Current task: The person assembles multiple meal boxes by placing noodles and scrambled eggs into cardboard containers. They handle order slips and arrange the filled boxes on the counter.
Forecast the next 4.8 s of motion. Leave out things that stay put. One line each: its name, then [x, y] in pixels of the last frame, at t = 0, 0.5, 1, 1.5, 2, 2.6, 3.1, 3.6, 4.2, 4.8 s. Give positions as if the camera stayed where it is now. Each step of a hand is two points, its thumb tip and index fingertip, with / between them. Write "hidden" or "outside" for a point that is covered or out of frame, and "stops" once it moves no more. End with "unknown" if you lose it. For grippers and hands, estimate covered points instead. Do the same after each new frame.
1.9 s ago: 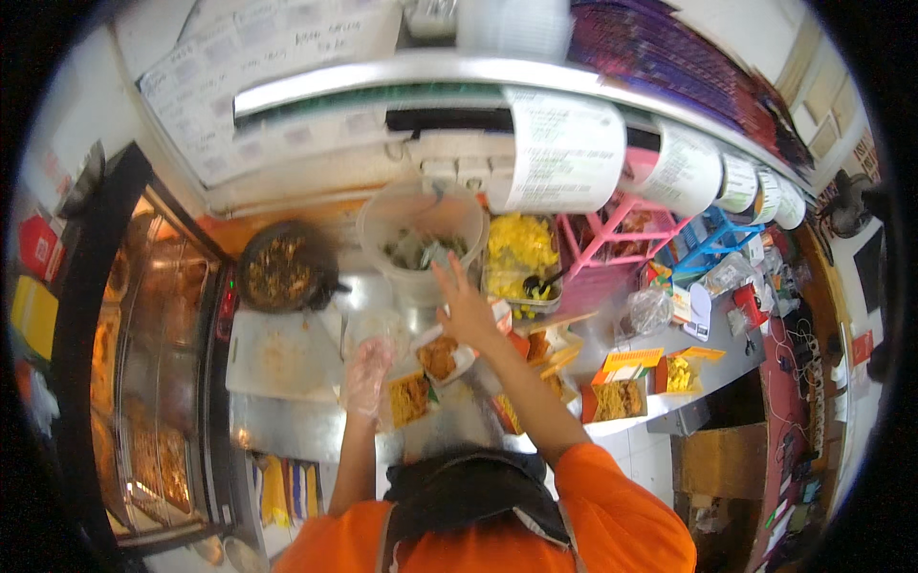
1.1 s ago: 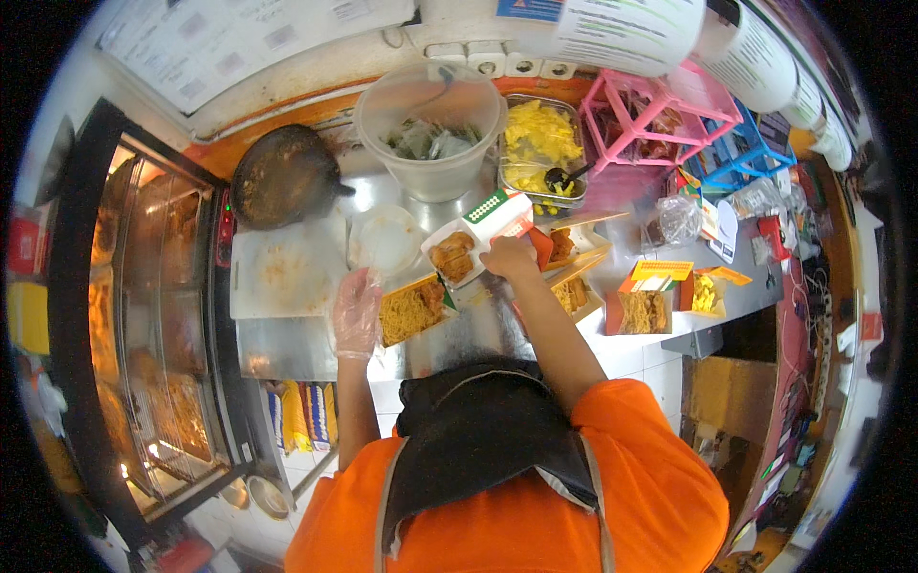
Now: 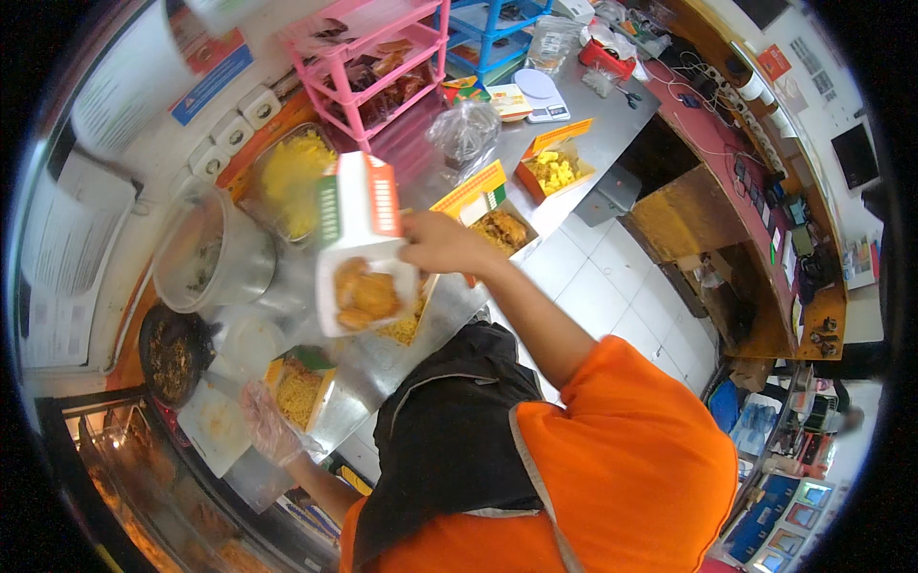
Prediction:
white fried chicken box: [363, 246] [630, 137] [570, 109] stops
orange box of noodles and katsu: [406, 318] [406, 318] [406, 318] [406, 318] [406, 318] [406, 295] [414, 294] [395, 307] [385, 311] [385, 311]
left hand: [262, 394]/[249, 384] [309, 355]/[291, 349] [347, 347]/[316, 344] [299, 381]/[282, 370] [301, 452]/[299, 424] [382, 351]/[370, 340] [371, 357]/[359, 347] [368, 356]/[355, 346] [348, 368]/[338, 361] [302, 424]/[284, 434]
right hand: [409, 253]/[398, 242] [652, 152]/[648, 148] [628, 121]/[629, 116] [400, 149]/[387, 147] [226, 207]/[213, 174] [454, 280]/[454, 265] [446, 273]/[452, 254] [435, 290]/[445, 286] [437, 291]/[445, 286] [447, 284]/[454, 281]

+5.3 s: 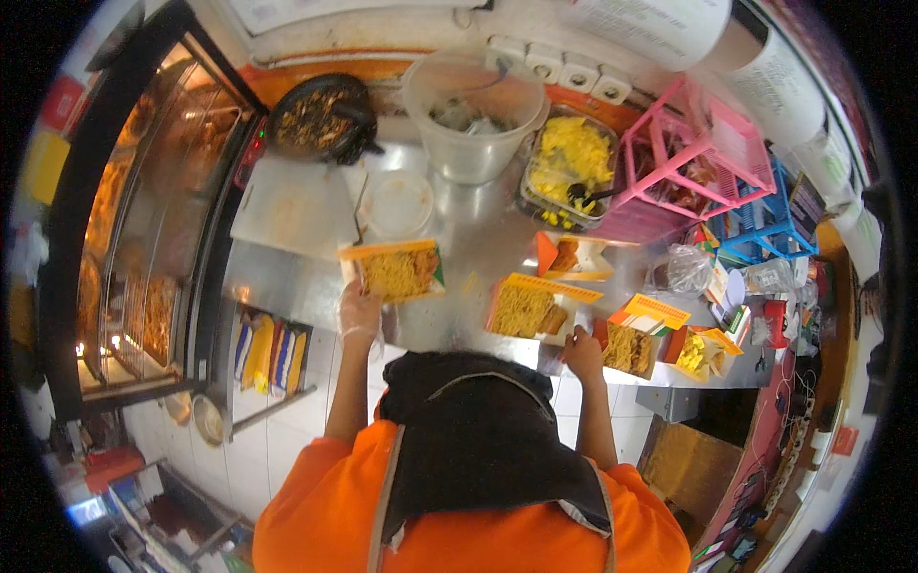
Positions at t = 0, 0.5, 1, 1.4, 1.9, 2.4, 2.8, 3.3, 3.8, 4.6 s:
small printed order slip: hidden [636, 270] [585, 279] [625, 279] [845, 259] [842, 243] [840, 233] [840, 227] [833, 210] [839, 211]
right hand: [568, 336]/[571, 340] [568, 337]/[571, 339] [592, 297]/[601, 298] [642, 276]/[660, 262] unknown

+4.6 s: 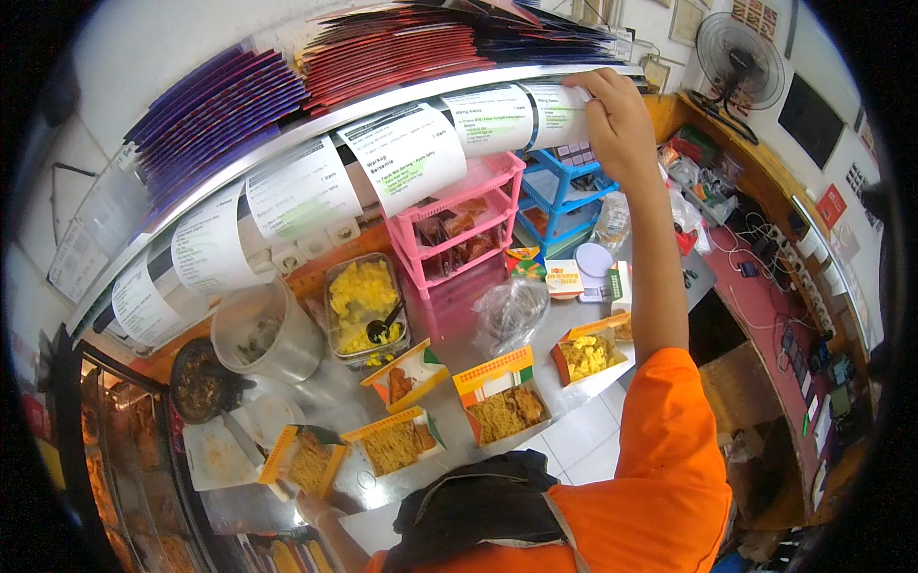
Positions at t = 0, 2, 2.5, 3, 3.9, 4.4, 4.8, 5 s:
orange box of noodles and smashed chicken: [304, 463] [325, 441] [325, 441] [338, 439] [331, 457] stops
small printed order slip: [558, 115] hidden hidden hidden [576, 100] stops
left hand: [304, 490]/[301, 488] [322, 473]/[322, 470] [325, 474]/[323, 470] [329, 476]/[330, 474] [320, 483]/[325, 486] stops

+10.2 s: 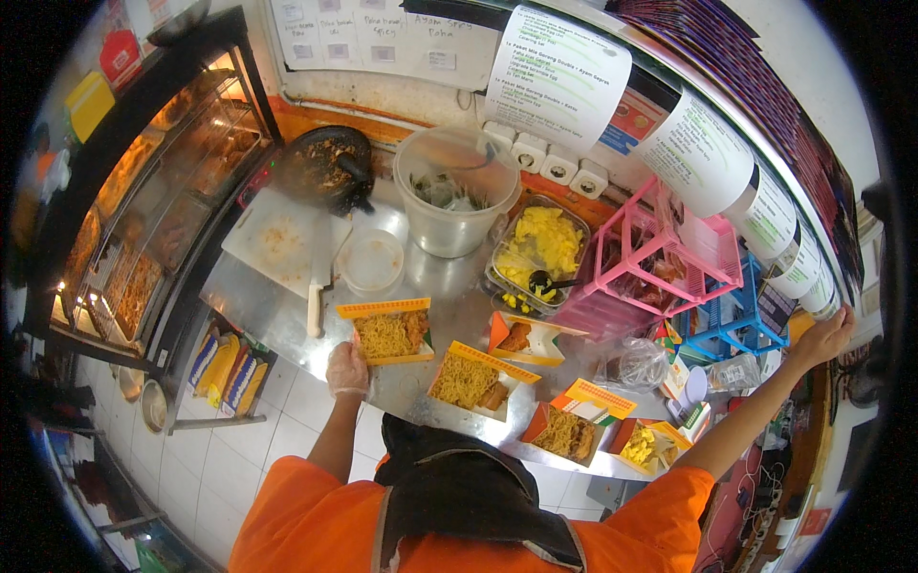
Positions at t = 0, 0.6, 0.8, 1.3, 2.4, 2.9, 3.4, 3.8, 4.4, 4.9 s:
small printed order slip: [822, 298] [823, 294] [827, 304] hidden [828, 316] stops
black serving spoon: [545, 282] [545, 282] [545, 282] [545, 282] [544, 282] [536, 283] [538, 285] [510, 275] stops
left hand: [356, 343]/[353, 353] [355, 343]/[352, 352] [357, 343]/[352, 350] [354, 342]/[351, 349] [355, 346]/[352, 352] [448, 291]/[443, 273] [503, 261]/[497, 251] [489, 268]/[489, 257] [485, 293]/[489, 262] [488, 298]/[491, 262]
right hand: [843, 313]/[844, 304] [846, 307]/[849, 299] [849, 316]/[856, 304] [849, 306]/[853, 304] [566, 299]/[560, 280] [552, 292]/[547, 279] [539, 296]/[540, 298] [515, 286]/[520, 285] [509, 286]/[514, 285] [517, 284]/[516, 273]

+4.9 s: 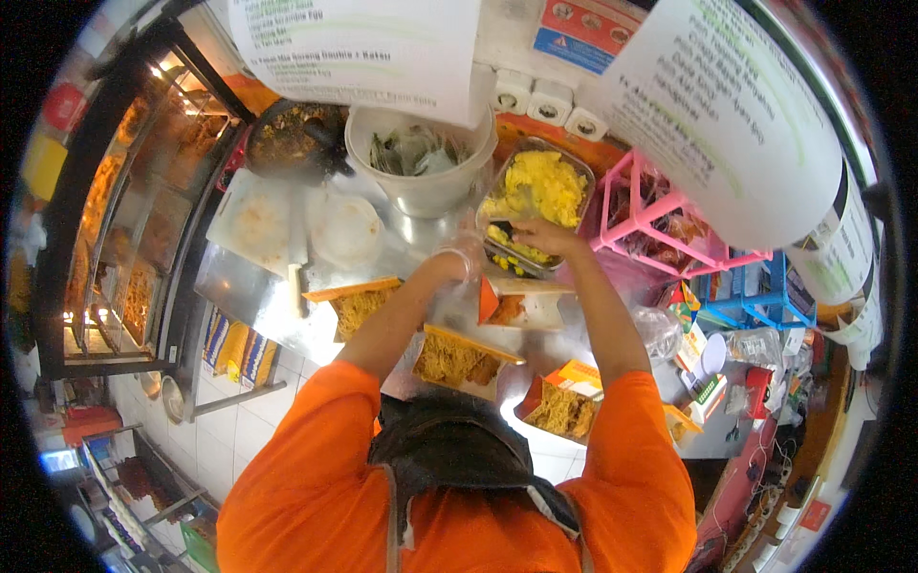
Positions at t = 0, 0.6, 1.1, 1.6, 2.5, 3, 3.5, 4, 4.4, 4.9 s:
orange box of noodles and smashed chicken: [356, 307] [356, 307] [356, 307] [374, 301] [384, 301] [390, 296] [368, 309] [365, 315] [350, 328] [350, 328]
black serving spoon: [503, 228] [532, 228] [463, 287] [376, 311] [384, 303] [534, 236] [479, 250] [489, 229] [496, 226] [503, 223]
left hand: [479, 257]/[482, 216] [488, 241]/[496, 210] [348, 347]/[347, 324] [369, 356]/[370, 339] [349, 324]/[343, 310] [354, 324]/[353, 310] [352, 360]/[335, 327] [336, 355]/[329, 341] [407, 321]/[413, 306] [489, 245]/[485, 224]
right hand: [512, 241]/[512, 226] [549, 230]/[546, 236] [489, 304]/[488, 304] [392, 334]/[394, 302] [402, 329]/[409, 297] [538, 244]/[547, 240] [382, 329]/[387, 303] [488, 238]/[500, 224] [564, 240]/[564, 233] [520, 229]/[519, 224]

